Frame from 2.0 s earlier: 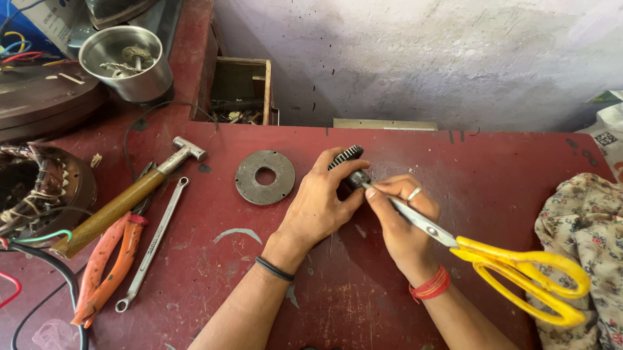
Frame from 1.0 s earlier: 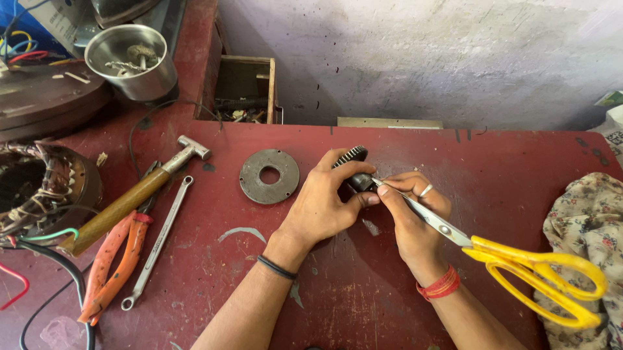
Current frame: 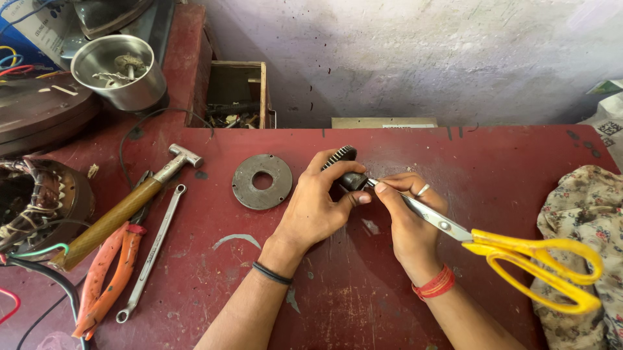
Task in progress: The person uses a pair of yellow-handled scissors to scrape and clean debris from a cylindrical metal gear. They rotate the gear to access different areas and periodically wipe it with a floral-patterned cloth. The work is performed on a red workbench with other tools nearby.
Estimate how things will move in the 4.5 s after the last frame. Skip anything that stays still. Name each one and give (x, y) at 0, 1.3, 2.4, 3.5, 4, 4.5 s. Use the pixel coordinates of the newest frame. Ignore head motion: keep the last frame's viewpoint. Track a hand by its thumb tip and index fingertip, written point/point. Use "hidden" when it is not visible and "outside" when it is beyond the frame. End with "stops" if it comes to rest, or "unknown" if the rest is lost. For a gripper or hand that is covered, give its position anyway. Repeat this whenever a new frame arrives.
yellow-handled scissors: (483, 242) (465, 259) (476, 245) (465, 256) (460, 261) (471, 252)
left hand: (370, 197)/(361, 169) (369, 199)/(363, 170) (369, 204)/(366, 153) stops
right hand: (381, 187)/(381, 189) (372, 193)/(374, 194) (379, 187)/(381, 190) (370, 194)/(373, 196) (368, 197)/(370, 198) (374, 193)/(375, 190)

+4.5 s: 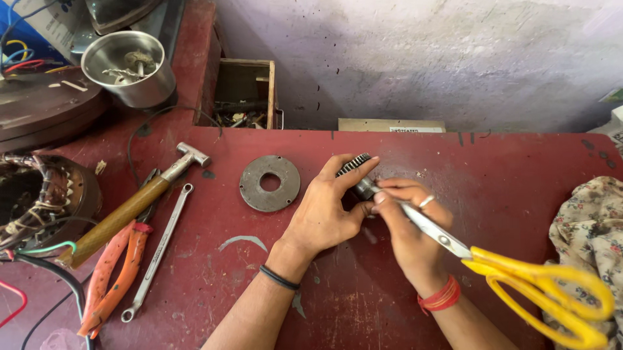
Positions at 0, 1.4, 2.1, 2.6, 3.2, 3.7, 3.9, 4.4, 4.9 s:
yellow-handled scissors: (481, 262) (485, 260) (487, 250) (478, 249) (469, 267) (468, 272) (471, 267) (463, 273) (461, 272)
left hand: (371, 207)/(377, 158) (379, 207)/(374, 157) (362, 200)/(357, 165) (363, 204)/(364, 171) stops
right hand: (381, 199)/(383, 196) (387, 192)/(390, 193) (391, 191)/(391, 187) (381, 194)/(380, 187) (374, 199)/(380, 200) stops

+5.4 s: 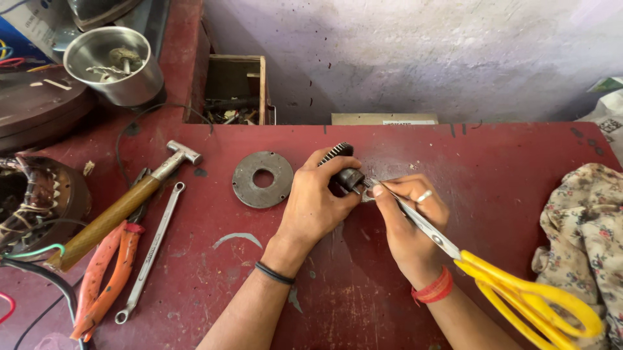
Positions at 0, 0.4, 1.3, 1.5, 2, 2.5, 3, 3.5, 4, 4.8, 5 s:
yellow-handled scissors: (469, 264) (459, 264) (450, 270) (460, 252) (462, 251) (462, 247) (467, 244) (471, 242) (475, 243) (471, 241) (468, 248)
right hand: (378, 188)/(384, 191) (367, 191)/(373, 193) (364, 193)/(372, 196) (370, 188)/(377, 191) stops

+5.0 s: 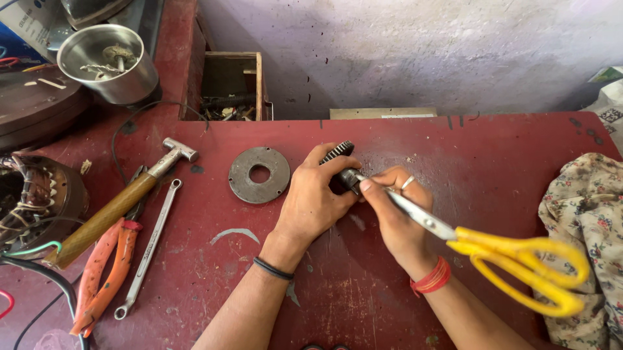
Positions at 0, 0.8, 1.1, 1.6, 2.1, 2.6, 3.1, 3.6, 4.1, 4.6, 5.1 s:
yellow-handled scissors: (465, 241) (464, 250) (492, 234) (467, 154) (421, 292) stops
cylindrical metal gear: (344, 168) (341, 165) (341, 166) (339, 167) (342, 161) (351, 175) (350, 180) stops
floral-patterned cloth: (585, 231) (585, 231) (585, 231) (585, 231) (585, 231) outside outside (498, 235) (498, 247) (478, 237) (455, 227)
left hand: (356, 190)/(356, 162) (357, 187)/(354, 159) (362, 190)/(343, 143) (367, 177)/(341, 150) (362, 176)/(345, 148) (359, 191)/(338, 149) (426, 268)/(403, 196) (396, 263)/(409, 215) (353, 220)/(356, 187) (362, 260)/(368, 226) (375, 259)/(365, 231)
right hand: (368, 184)/(370, 187) (370, 183)/(376, 188) (392, 179)/(392, 181) (418, 177)/(435, 171) (505, 258)/(514, 247) (541, 270)/(582, 263) (527, 233)/(529, 218) (390, 240)/(388, 242) (351, 269)/(355, 273) (366, 215)/(362, 207) (416, 234)/(451, 166)

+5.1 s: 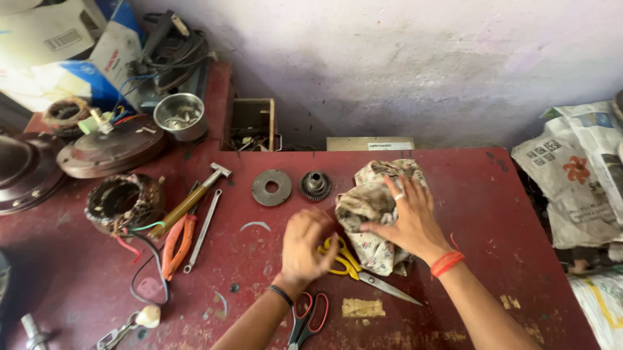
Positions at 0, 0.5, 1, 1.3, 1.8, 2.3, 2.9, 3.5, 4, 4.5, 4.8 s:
yellow-handled scissors: (356, 272) (356, 272) (356, 272) (356, 272) (356, 272) (356, 269) (397, 172) (372, 158) (373, 170) (376, 178) (375, 177)
cylindrical metal gear: (314, 185) (307, 179) (294, 172) (293, 170) (320, 189) (319, 205) (318, 188) (304, 183) stops
floral-patterned cloth: (382, 216) (355, 205) (383, 112) (333, 155) (448, 216) (457, 227) stops
left hand: (336, 236)/(330, 219) (320, 191)/(289, 166) (312, 184)/(276, 168) (311, 183)/(275, 166) (330, 207)/(317, 173) (326, 219)/(323, 192) (323, 197)/(316, 172) (310, 183)/(304, 178) (300, 170)/(305, 166) stops
right hand: (364, 222)/(386, 180) (371, 216)/(364, 191) (374, 126)/(375, 121) (349, 155)/(347, 150) (436, 234)/(460, 214) (389, 292)/(389, 277) (356, 189)/(357, 187) (333, 169)/(330, 167) (328, 180)/(329, 174) (326, 186)/(329, 180) (327, 181)/(332, 180)

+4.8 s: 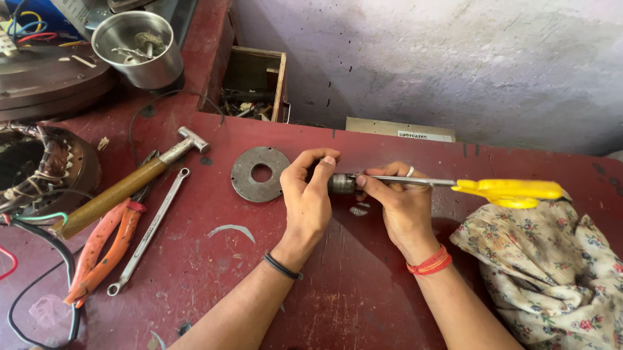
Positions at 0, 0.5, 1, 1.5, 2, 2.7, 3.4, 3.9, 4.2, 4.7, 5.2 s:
yellow-handled scissors: (458, 185) (454, 187) (458, 193) (459, 196) stops
right hand: (365, 178)/(374, 177) (364, 183)/(370, 180) (365, 186)/(375, 186) (363, 189)/(375, 190) (362, 188)/(373, 189) (367, 182)/(377, 182) (373, 180)/(384, 182) (374, 180)/(385, 180) (373, 182)/(384, 182) stops

